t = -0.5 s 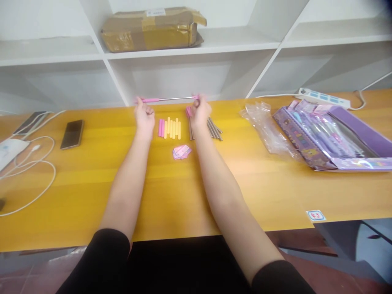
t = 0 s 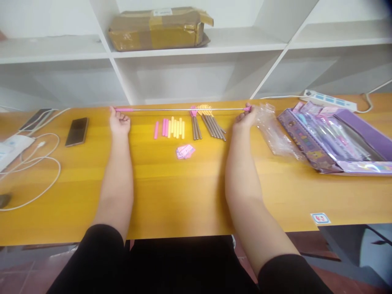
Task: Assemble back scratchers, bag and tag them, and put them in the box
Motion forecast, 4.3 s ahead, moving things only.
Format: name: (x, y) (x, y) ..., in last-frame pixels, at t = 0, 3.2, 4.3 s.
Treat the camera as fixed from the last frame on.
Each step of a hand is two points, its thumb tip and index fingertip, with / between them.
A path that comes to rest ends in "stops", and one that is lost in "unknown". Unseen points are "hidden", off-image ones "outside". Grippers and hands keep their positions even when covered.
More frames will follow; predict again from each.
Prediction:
left hand: (110, 105)/(115, 110) (108, 99)/(116, 102) (123, 106)/(127, 111)

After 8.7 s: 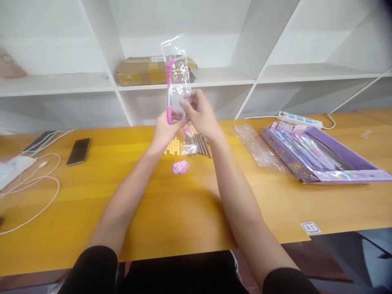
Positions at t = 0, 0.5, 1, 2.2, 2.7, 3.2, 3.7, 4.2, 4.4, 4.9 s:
pink telescopic back scratcher: (170, 92) (169, 93) (189, 81) (192, 107) (193, 106) (188, 104) (170, 100) (164, 100) (157, 101) (148, 101)
clear plastic bag: (180, 90) (179, 96) (180, 113) (115, 83) (120, 77) (112, 72) (117, 88) (111, 88) (119, 91) (133, 95)
left hand: (193, 118)/(181, 115) (187, 119)/(178, 120) (182, 122)/(180, 121) (153, 91)/(148, 92) (156, 88)/(154, 92) (167, 96)/(164, 98) (161, 93)/(160, 95) (150, 87)/(157, 94) (160, 92)/(166, 99) (171, 95)/(174, 101)
right hand: (181, 96)/(180, 97) (195, 86)/(194, 86) (180, 86)/(175, 95) (188, 111)/(195, 120) (187, 111)/(193, 119) (187, 108)/(183, 95) (185, 112)/(190, 110) (191, 110)/(198, 121) (185, 111)/(190, 124) (180, 111)/(181, 107)

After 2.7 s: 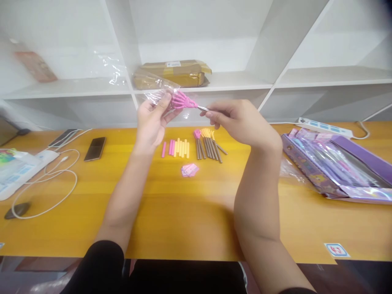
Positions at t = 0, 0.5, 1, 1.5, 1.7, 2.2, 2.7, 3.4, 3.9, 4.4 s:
pink telescopic back scratcher: (207, 109) (202, 107) (185, 103) (179, 103) (172, 104) (164, 103) (156, 100) (156, 100) (161, 105) (173, 104)
clear plastic bag: (140, 81) (133, 76) (136, 91) (130, 91) (137, 94) (150, 98) (152, 97) (154, 99) (160, 104) (171, 100)
left hand: (172, 92)/(169, 95) (183, 99)/(178, 101) (176, 96)/(175, 98) (166, 90)/(172, 97) (176, 95)/(180, 102) (186, 99)/(188, 104) (191, 101)/(193, 111) (186, 102)/(184, 110) (173, 96)/(173, 106) (179, 99)/(181, 102)
right hand: (201, 114)/(207, 122) (201, 111)/(198, 99) (199, 115)/(203, 114) (206, 113)/(211, 124) (199, 114)/(203, 127) (194, 114)/(195, 110) unknown

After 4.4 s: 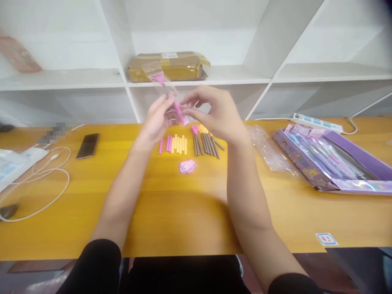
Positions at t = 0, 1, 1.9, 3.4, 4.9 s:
pink telescopic back scratcher: (171, 97) (171, 90) (171, 77) (174, 82) (168, 173)
clear plastic bag: (169, 93) (169, 87) (167, 67) (172, 72) (168, 168)
left hand: (178, 92)/(179, 96) (191, 112)/(186, 93) (193, 114)/(189, 94) (186, 125)/(185, 105) (171, 143)/(169, 139)
right hand: (181, 111)/(181, 107) (185, 106)/(189, 96) (198, 89)/(200, 103) (186, 119)/(199, 125) (179, 160)/(182, 161)

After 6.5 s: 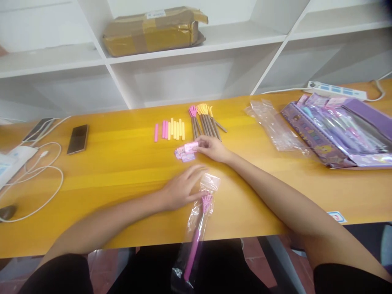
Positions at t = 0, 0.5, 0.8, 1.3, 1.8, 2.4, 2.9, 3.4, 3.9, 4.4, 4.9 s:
pink telescopic back scratcher: (198, 234) (197, 236) (198, 237) (187, 237) (181, 231) (189, 235) stops
clear plastic bag: (197, 230) (198, 231) (197, 235) (188, 231) (181, 225) (189, 227) stops
small pink tag card: (191, 147) (191, 146) (191, 146) (191, 147) (194, 156) (189, 191) (187, 185) (193, 175) (196, 173) (188, 198) (186, 196)
left hand: (209, 194)/(210, 171) (206, 189)/(209, 168) (209, 197)/(221, 173) (197, 191)/(199, 186) (182, 178)/(179, 187) (178, 173)/(179, 189) (179, 176)/(178, 192) (183, 192)/(180, 172) (177, 179)/(171, 175) (176, 175)/(174, 172) (177, 177)/(175, 172)
right hand: (191, 150)/(194, 146) (191, 149)/(194, 146) (191, 149)/(194, 145) (191, 149)/(195, 146) (193, 158)/(195, 159) (195, 189)/(191, 189) (194, 182)/(189, 184) (191, 178)/(197, 178) (196, 176)/(197, 177) (195, 189)/(182, 194) (193, 189)/(184, 190)

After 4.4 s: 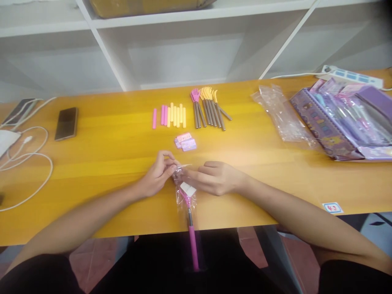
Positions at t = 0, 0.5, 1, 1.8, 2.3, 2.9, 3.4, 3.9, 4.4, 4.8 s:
small pink tag card: (188, 189) (186, 187) (189, 181) (194, 158) (194, 152) (191, 156) (190, 157) (188, 156) (187, 163) (187, 167)
left hand: (175, 165)/(173, 161) (177, 166)/(174, 161) (178, 165)/(178, 162) (179, 181)/(184, 169) (176, 172)/(188, 157) (173, 164)/(187, 160) (162, 152)/(185, 157) stops
right hand: (195, 180)/(182, 184) (194, 179)/(184, 180) (196, 178)/(201, 184) (197, 160)/(195, 160) (202, 152)/(200, 152) (199, 159)/(200, 158) (198, 158)/(199, 158) (196, 160)/(195, 157) (196, 161)/(191, 160) (197, 165)/(188, 161)

